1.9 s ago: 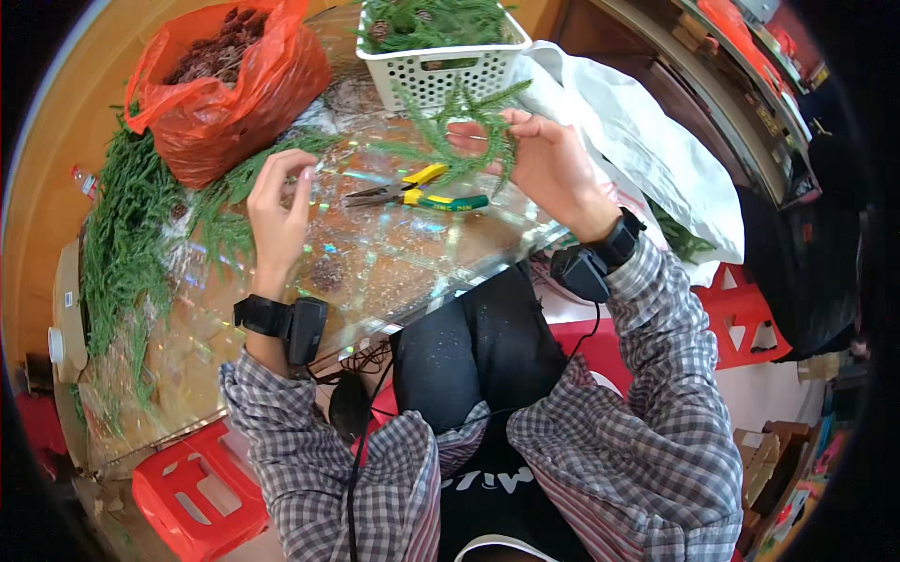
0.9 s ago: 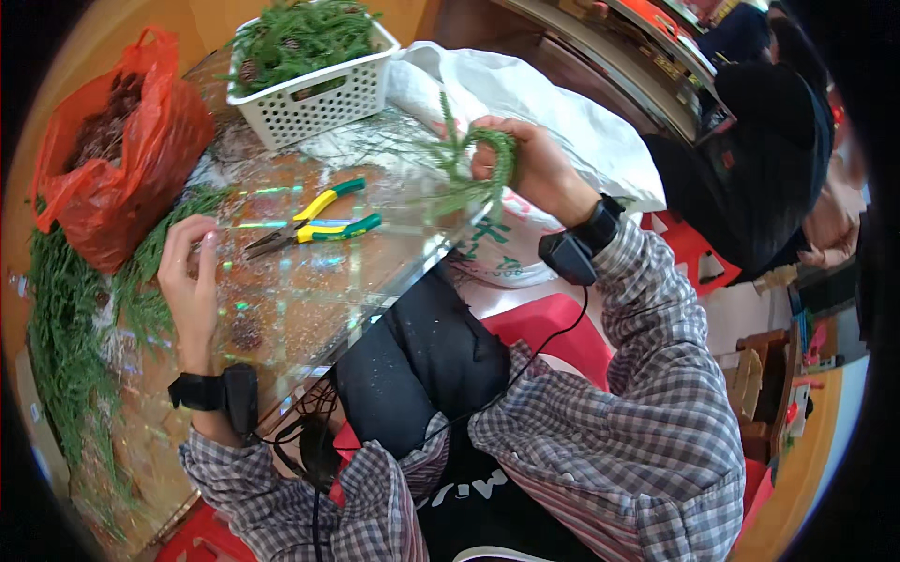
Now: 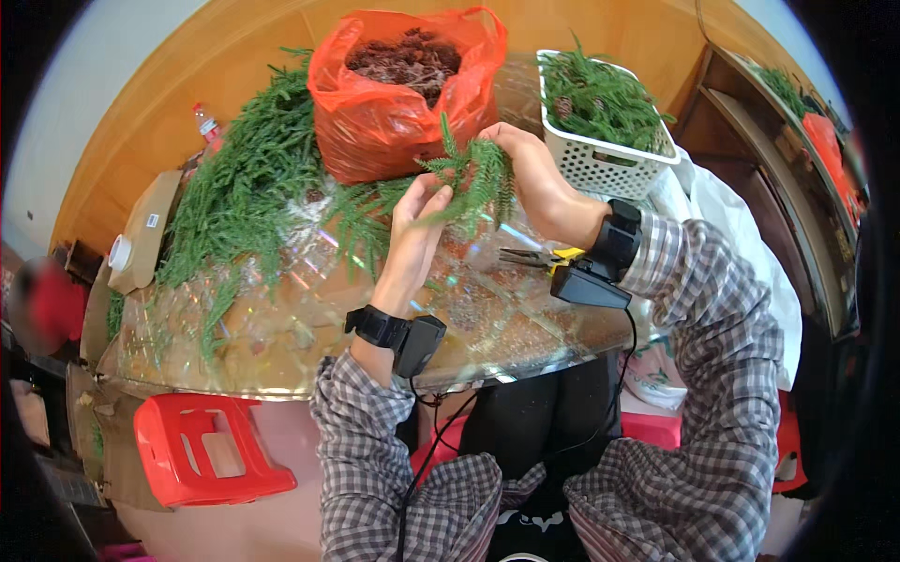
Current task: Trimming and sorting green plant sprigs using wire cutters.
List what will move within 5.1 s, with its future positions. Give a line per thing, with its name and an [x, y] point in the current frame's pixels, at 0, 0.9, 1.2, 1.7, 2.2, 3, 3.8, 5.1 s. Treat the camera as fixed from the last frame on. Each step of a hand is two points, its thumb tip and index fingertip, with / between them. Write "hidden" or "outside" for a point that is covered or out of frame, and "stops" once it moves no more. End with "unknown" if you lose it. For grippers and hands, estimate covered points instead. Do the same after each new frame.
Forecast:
small green sprig wreath: [475, 180] [446, 182] [448, 178] [461, 182] [467, 181] [519, 180] [522, 191] [528, 194]
brown pine cone: hidden hidden hidden hidden hidden [576, 176] [564, 204] [564, 222]
left hand: [445, 191]/[448, 182] [428, 190]/[412, 170] [422, 184]/[411, 171] [437, 178]/[430, 162] [426, 184]/[426, 179] [500, 180]/[488, 155] [510, 190]/[501, 177] [516, 193]/[506, 188]
right hand: [487, 135]/[472, 142] [412, 45]/[409, 45] [419, 47]/[414, 40] [435, 40]/[427, 32] [545, 130]/[534, 97] [589, 174]/[582, 149] [557, 215]/[564, 191] [557, 227]/[568, 209]

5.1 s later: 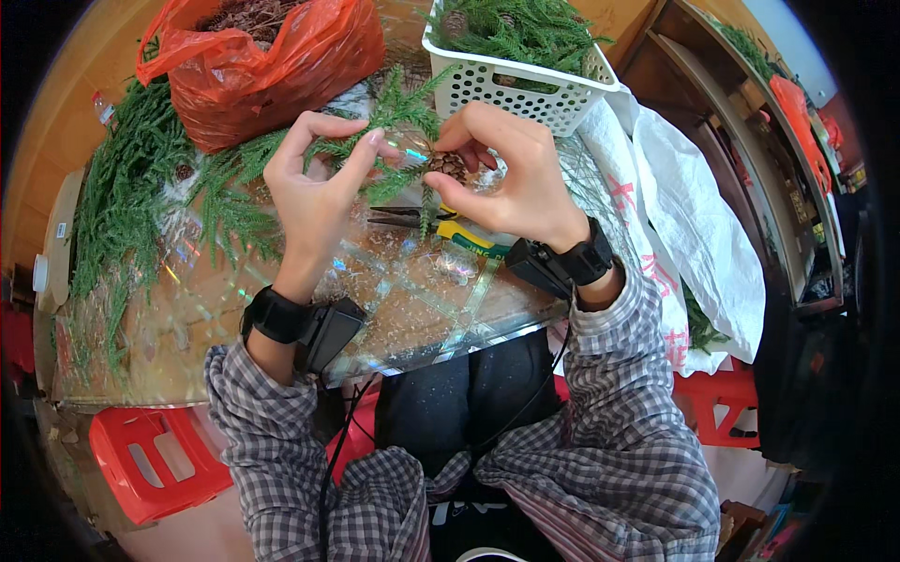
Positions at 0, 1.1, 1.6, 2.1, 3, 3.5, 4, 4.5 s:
small green sprig wreath: [394, 133] [396, 144] [397, 139] [391, 140] [403, 146] [407, 147] [412, 148] [401, 146]
brown pine cone: [447, 169] [431, 157] [423, 147] [414, 144] [435, 144] [435, 159] [438, 157] [424, 152]
left hand: [375, 134]/[360, 129] [404, 154]/[387, 134] [412, 165]/[382, 126] [424, 172]/[369, 120] [415, 159]/[382, 126] [398, 137]/[387, 125] [403, 145]/[397, 159] [381, 139]/[392, 154]
right hand: [438, 176]/[452, 150] [419, 174]/[437, 134] [443, 171]/[431, 125] [444, 165]/[426, 119] [441, 160]/[441, 124] [437, 169]/[443, 145] [435, 168]/[444, 143] [426, 168]/[433, 143]

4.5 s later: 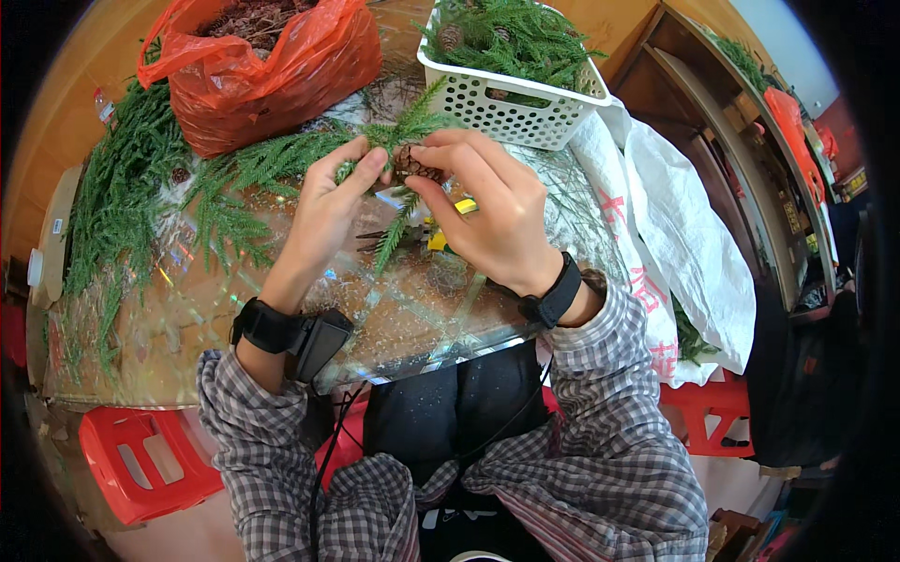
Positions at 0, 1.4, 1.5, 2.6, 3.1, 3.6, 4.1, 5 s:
small green sprig wreath: [394, 157] [415, 184] [420, 186] [418, 223] [438, 212] [384, 216] [427, 214] [438, 209]
brown pine cone: [416, 164] [418, 189] [424, 191] hidden hidden hidden [434, 222] [438, 217]
left hand: [375, 150]/[385, 165] [431, 207]/[415, 167] [437, 217]/[422, 175] [427, 252]/[415, 212] [439, 239]/[418, 207] [380, 246]/[373, 205] [446, 256]/[428, 210] [450, 258]/[435, 196]
right hand: [418, 180]/[425, 156] [451, 171]/[430, 123] [456, 153]/[434, 100] [639, 119]/[581, 36] unknown

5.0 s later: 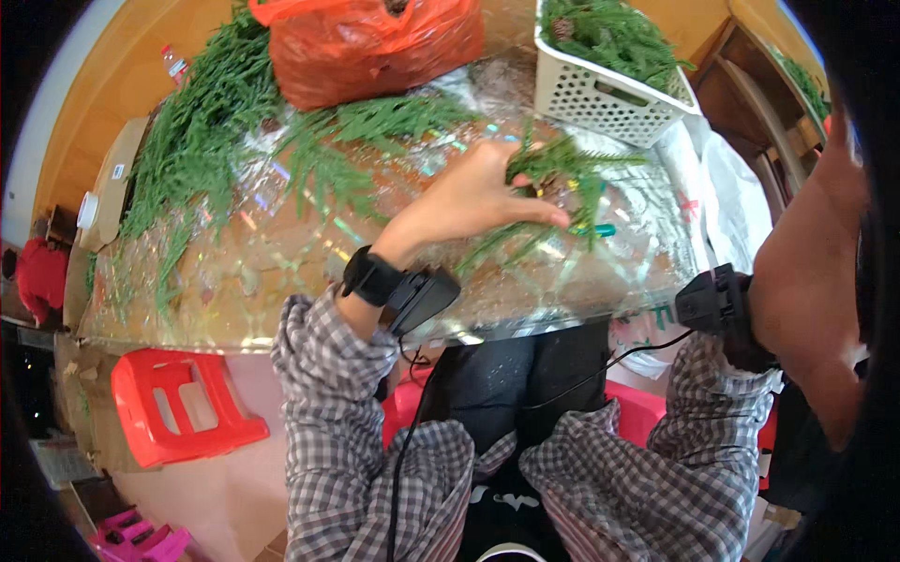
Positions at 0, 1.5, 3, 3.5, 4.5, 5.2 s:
small green sprig wreath: [551, 180] [550, 201] [534, 186] [538, 207] [541, 238] [520, 274]
brown pine cone: [551, 187] [548, 208] [535, 191] [536, 215] [540, 247] [511, 281]
left hand: [560, 225]/[547, 169] [555, 247]/[533, 204] [541, 219]/[523, 161] [547, 255]/[537, 194] [547, 290]/[558, 219] [481, 318]/[541, 244]
right hand: [672, 80]/[640, 10] [581, 177]/[578, 169] [570, 163]/[545, 144] [579, 178]/[552, 173] [586, 214]/[573, 193] [591, 244]/[568, 231]

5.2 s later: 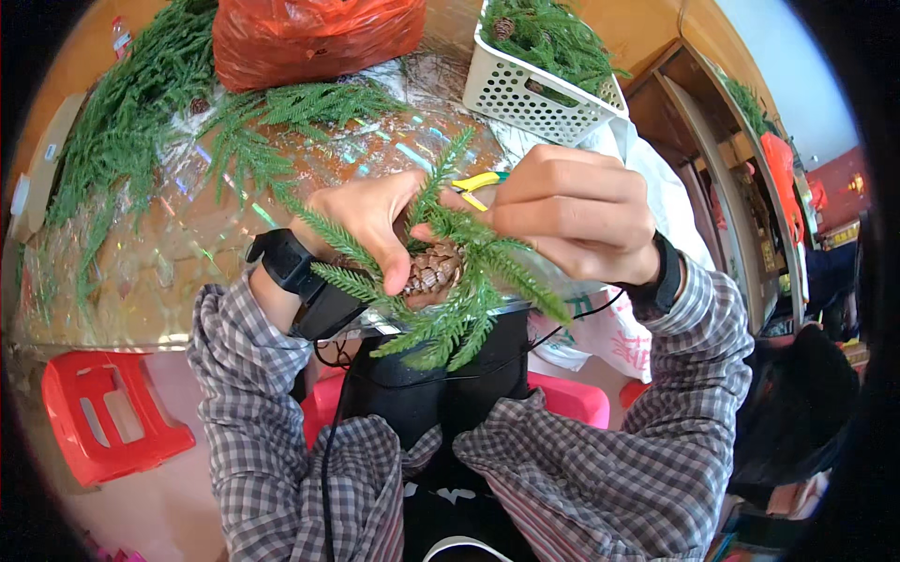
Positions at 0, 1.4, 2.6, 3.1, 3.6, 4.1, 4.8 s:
small green sprig wreath: [443, 260] [460, 251] [435, 77] [380, 92] [383, 116] [394, 77] [412, 105]
brown pine cone: [433, 268] [458, 260] hidden hidden hidden hidden [417, 119]
left hand: [403, 304]/[464, 233] [442, 303]/[471, 222] [384, 68]/[392, 54] [407, 125]/[420, 9] [400, 131]/[410, 57] [389, 81]/[376, 10] [412, 113]/[409, 48]
right hand: [517, 232]/[496, 217] [508, 224]/[504, 218] [434, 45]/[439, 67] [436, 85]/[439, 79] [420, 124]/[421, 110] [416, 54]/[426, 46] [450, 102]/[447, 89]

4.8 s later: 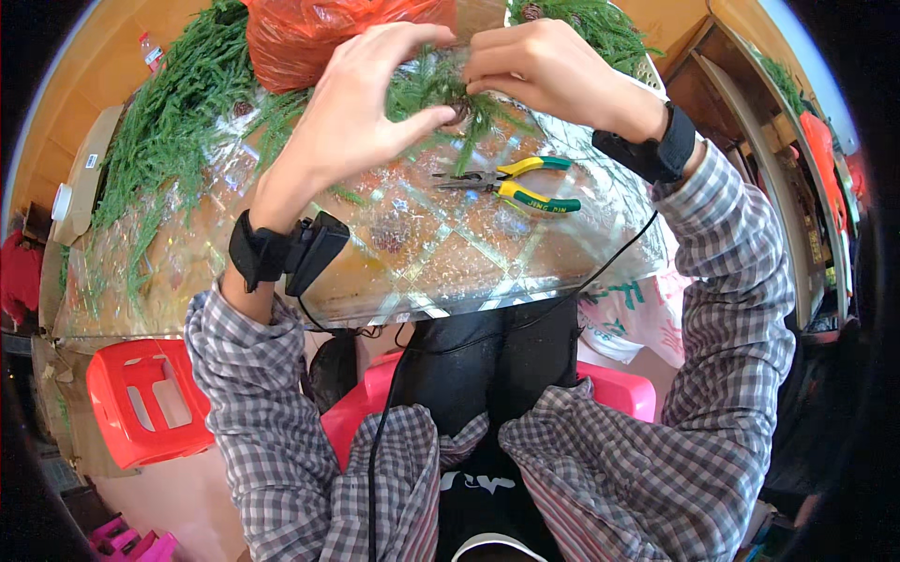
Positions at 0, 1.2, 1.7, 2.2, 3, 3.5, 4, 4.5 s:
small green sprig wreath: [447, 96] [450, 120] [450, 88] [456, 136] [462, 150] [463, 157] [464, 159] [454, 134]
brown pine cone: [454, 108] [452, 132] [452, 138] [452, 145] [460, 162] [459, 167] [461, 170] hidden
left hand: [448, 103]/[437, 41] [453, 115]/[447, 96] [442, 105]/[443, 97] [449, 130]/[443, 112] [448, 140]/[450, 124] [453, 146]/[451, 130] [462, 153]/[454, 138] [445, 133]/[442, 126]
right hand: [485, 90]/[480, 78] [481, 107]/[482, 95] [473, 74]/[477, 82] [493, 106]/[495, 86] [494, 116]/[484, 102] [487, 126]/[488, 119] [482, 127]/[489, 127] [487, 118]/[488, 127]

